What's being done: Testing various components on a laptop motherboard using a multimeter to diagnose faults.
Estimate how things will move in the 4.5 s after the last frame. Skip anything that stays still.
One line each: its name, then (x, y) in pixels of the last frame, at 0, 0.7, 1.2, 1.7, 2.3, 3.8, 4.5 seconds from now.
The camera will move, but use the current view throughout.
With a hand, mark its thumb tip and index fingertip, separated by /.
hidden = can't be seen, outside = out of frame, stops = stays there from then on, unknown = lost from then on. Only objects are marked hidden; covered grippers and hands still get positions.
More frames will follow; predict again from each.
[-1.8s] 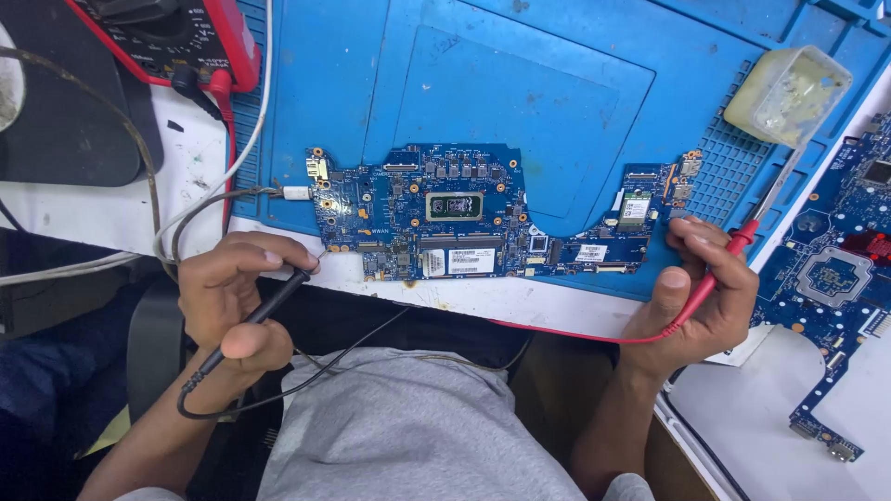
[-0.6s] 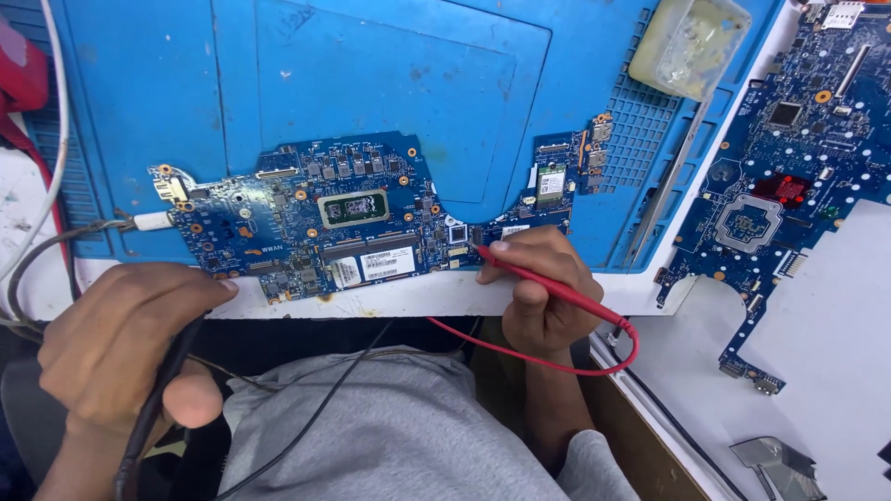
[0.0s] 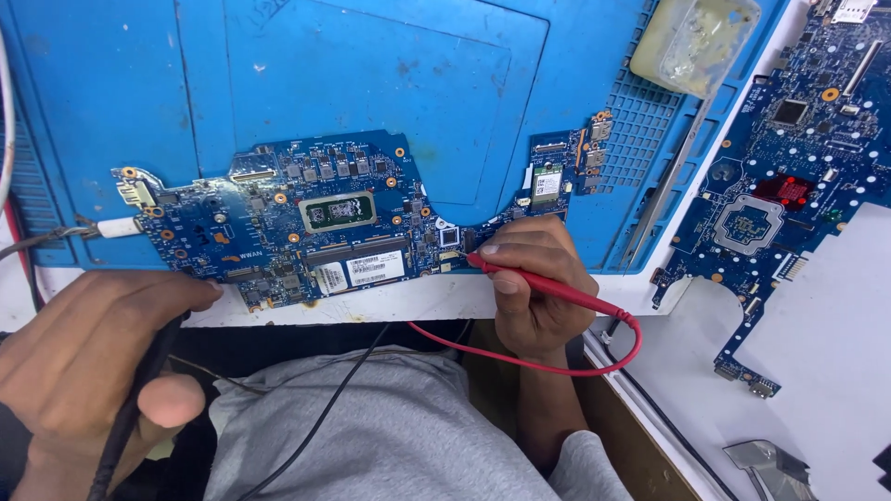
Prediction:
red multimeter probe: (544, 284) (554, 282) (553, 268) (551, 264) (546, 263) (541, 270) (543, 276)
black multimeter probe: (136, 394) (150, 389) (143, 404) (146, 406) (147, 404) (163, 404) (163, 399)
left hand: (199, 403)/(207, 294) (227, 340)/(219, 293) (220, 338)/(211, 311) (227, 335)/(211, 316) (227, 329)/(212, 311) (231, 300)/(228, 293) (215, 311)/(212, 300)
right hand: (504, 269)/(494, 255) (501, 258)/(499, 249) (498, 246)/(496, 243) (494, 248)/(493, 242) (491, 249)/(488, 240) stops

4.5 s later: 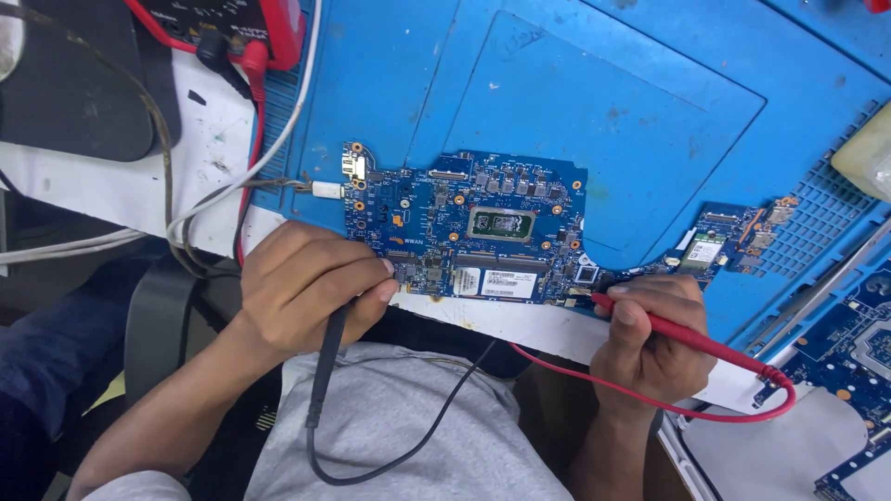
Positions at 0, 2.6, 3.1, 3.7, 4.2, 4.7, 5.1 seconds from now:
black multimeter probe: (331, 345) (342, 330) (342, 330) (342, 330) (345, 329) (339, 334) (337, 335)
right hand: (631, 298)/(627, 293) (668, 316)/(650, 294) (669, 315)/(649, 296) (652, 306)/(637, 291) (648, 293)/(633, 286) (637, 292)/(630, 285) (637, 292)/(629, 285)

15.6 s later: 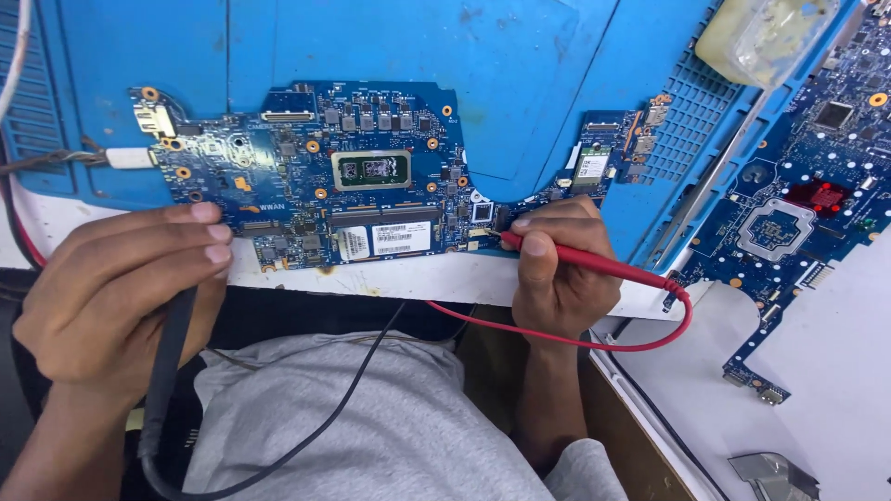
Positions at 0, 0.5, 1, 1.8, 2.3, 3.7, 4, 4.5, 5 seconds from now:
left hand: (240, 259)/(228, 254) (238, 258)/(228, 255) (218, 263)/(219, 259) (226, 256)/(220, 255) (236, 249)/(222, 252) (224, 256)/(214, 253) (229, 256)/(219, 252) stops

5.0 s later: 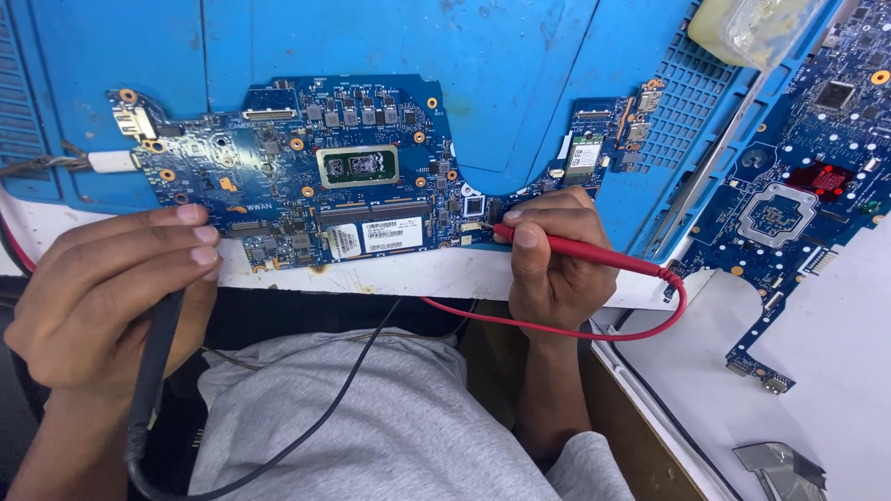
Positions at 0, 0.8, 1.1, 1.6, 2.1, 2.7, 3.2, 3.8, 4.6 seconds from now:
left hand: (230, 258)/(214, 256) (211, 267)/(207, 256) (204, 273)/(202, 262) (222, 253)/(212, 256) (227, 257)/(212, 254) (211, 264)/(203, 259) (209, 260)/(204, 260) (230, 271)/(211, 255) (227, 258)/(212, 255)

